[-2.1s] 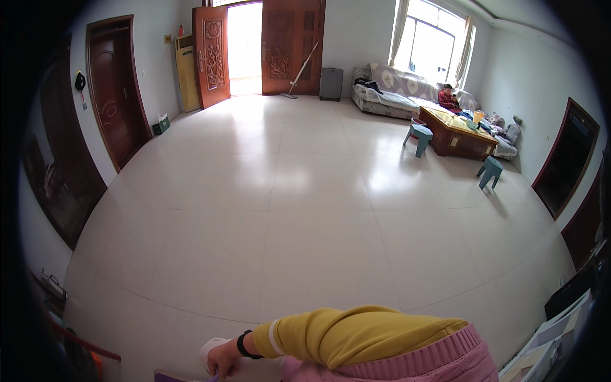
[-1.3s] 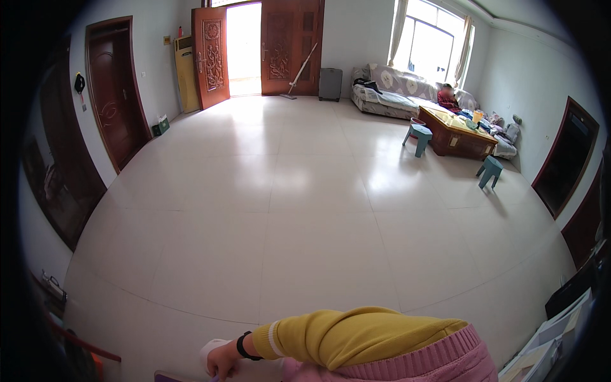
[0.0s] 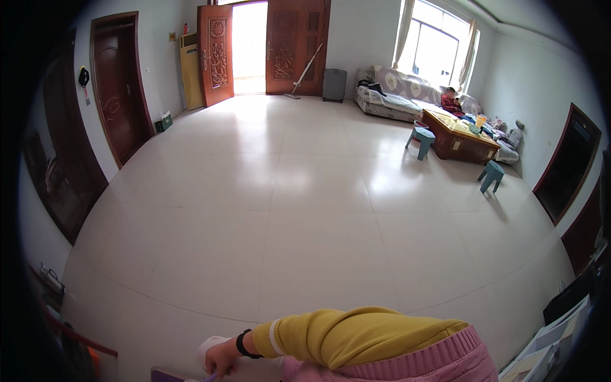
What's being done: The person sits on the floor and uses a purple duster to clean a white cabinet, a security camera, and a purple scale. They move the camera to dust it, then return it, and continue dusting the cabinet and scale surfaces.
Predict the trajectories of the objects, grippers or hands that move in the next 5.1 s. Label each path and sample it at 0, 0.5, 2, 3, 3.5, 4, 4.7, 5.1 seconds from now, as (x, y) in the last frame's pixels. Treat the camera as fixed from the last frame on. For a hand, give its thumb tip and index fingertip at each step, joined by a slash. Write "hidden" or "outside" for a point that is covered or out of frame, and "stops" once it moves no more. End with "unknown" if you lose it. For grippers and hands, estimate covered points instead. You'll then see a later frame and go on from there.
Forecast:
purple fluffy duster: (208, 379) outside outside outside outside outside outside outside
right hand: (219, 378)/(214, 378) (216, 376)/(211, 375) outside (279, 338)/(282, 335) (350, 325)/(352, 326) (369, 323)/(371, 322) (374, 330)/(376, 330) (375, 331)/(378, 331)

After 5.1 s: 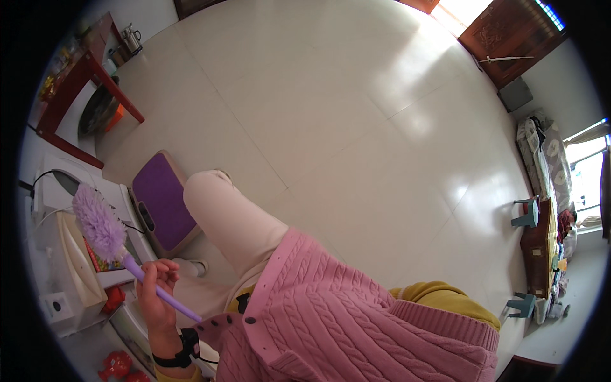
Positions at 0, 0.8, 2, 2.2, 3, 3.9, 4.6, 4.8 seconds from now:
purple fluffy duster: (118, 251) (124, 253) (123, 259) (122, 258) (97, 216) (148, 178) (187, 210) (154, 180)
left hand: (148, 265)/(160, 271) (150, 264)/(161, 270) (147, 267)/(160, 272) (149, 267)/(162, 270) (113, 208)/(133, 202) (141, 225)/(149, 227) (146, 237)/(156, 239) (139, 224)/(145, 225)
right hand: (360, 300)/(360, 301) (359, 302)/(359, 304) (366, 300)/(366, 302) (368, 298)/(368, 300) (268, 163)/(265, 164) (163, 173)/(164, 169) (204, 194)/(197, 200) (180, 189)/(169, 182)

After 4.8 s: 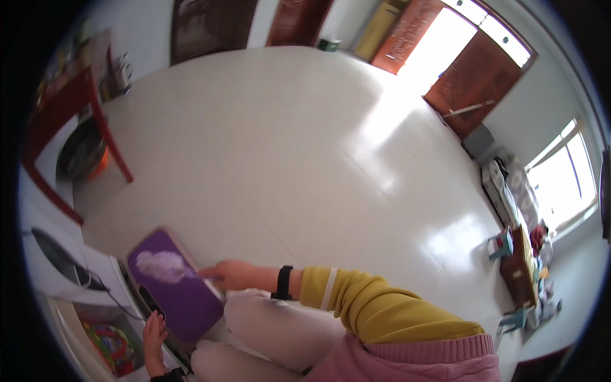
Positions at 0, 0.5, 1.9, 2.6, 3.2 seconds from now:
purple fluffy duster: (179, 270) (215, 319) (158, 269) (172, 280) (198, 293)
left hand: (153, 315)/(155, 312) (201, 322)/(193, 308) (159, 323)/(165, 323) (159, 330)/(172, 328) (172, 318)/(161, 316)
right hand: (217, 283)/(199, 274) (264, 329)/(244, 318) (182, 261)/(171, 260) (197, 273)/(186, 276) (215, 270)/(204, 275)

